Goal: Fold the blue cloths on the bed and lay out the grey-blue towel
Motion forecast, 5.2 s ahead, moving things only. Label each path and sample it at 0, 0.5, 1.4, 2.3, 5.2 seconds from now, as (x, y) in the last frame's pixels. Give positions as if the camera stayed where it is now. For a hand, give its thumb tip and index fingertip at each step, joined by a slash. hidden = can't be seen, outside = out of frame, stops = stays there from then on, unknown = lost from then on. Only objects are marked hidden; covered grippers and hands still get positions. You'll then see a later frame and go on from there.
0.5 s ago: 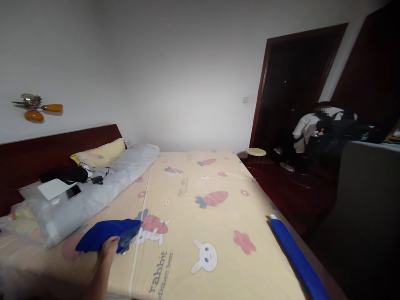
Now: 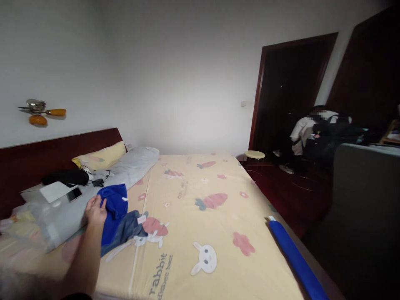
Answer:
blue cloth: (112, 208) (165, 201) (222, 281) (221, 275) (212, 265)
left hand: (98, 194)/(100, 194) (161, 194)/(159, 193) (203, 253)/(199, 259) (158, 235)/(161, 237) (142, 274)/(141, 270)

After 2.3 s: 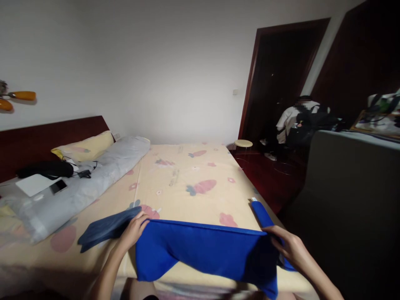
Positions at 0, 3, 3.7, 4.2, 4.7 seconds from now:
blue cloth: (208, 248) (201, 242) (203, 243) (203, 241) (206, 242)
left hand: (149, 220)/(152, 221) (135, 255)/(135, 252) (171, 216)/(170, 210) (164, 213)/(161, 206) (159, 225)/(156, 218)
right hand: (269, 237)/(262, 232) (256, 265)/(255, 260) (231, 220)/(233, 213) (244, 213)/(247, 211) (250, 212)/(252, 214)

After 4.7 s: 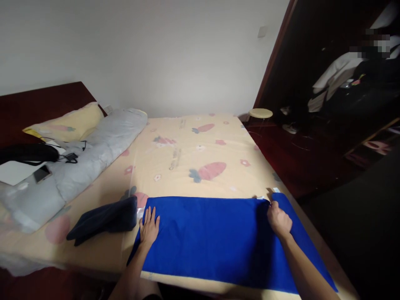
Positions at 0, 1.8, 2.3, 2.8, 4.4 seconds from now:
left hand: (157, 217)/(154, 208) (129, 255)/(126, 267) unknown
right hand: (268, 206)/(268, 206) (304, 281)/(312, 290) (311, 293)/outside (315, 293)/(321, 299) (251, 214)/(255, 202)

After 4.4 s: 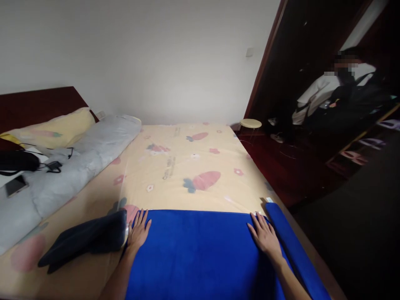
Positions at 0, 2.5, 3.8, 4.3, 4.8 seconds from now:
blue cloth: (200, 253) outside (198, 241) (200, 253) (200, 251)
left hand: (150, 221)/(148, 211) (104, 261)/(113, 234) (162, 258)/(161, 253) unknown
right hand: (247, 226)/(251, 214) (299, 264)/(275, 236) (249, 273)/(246, 270) outside (204, 292)/(204, 270)

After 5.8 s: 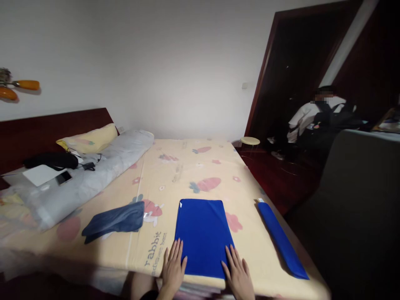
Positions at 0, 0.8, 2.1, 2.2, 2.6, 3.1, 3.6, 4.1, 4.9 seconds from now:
left hand: (183, 257)/(183, 242) (195, 218)/(196, 208) (190, 266)/(194, 250) (187, 269)/(191, 253) (174, 274)/(183, 256) (171, 270)/(181, 260) (171, 268)/(179, 260) (170, 268)/(178, 261) (171, 256)/(173, 256)
right hand: (220, 264)/(225, 247) (206, 221)/(206, 211) unknown

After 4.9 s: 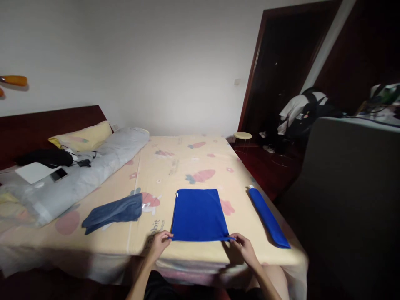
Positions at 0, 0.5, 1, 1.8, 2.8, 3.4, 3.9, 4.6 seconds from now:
blue cloth: (199, 214) (199, 217) (199, 218) (199, 218) (199, 219) (199, 220) (199, 225) (199, 224)
right hand: (231, 238)/(229, 240) (227, 232)/(227, 234) (229, 237)/(225, 232) (228, 250)/(223, 238) (221, 242)/(214, 235) (231, 245)/(225, 236) (229, 235)/(227, 230) (222, 246)/(213, 233)

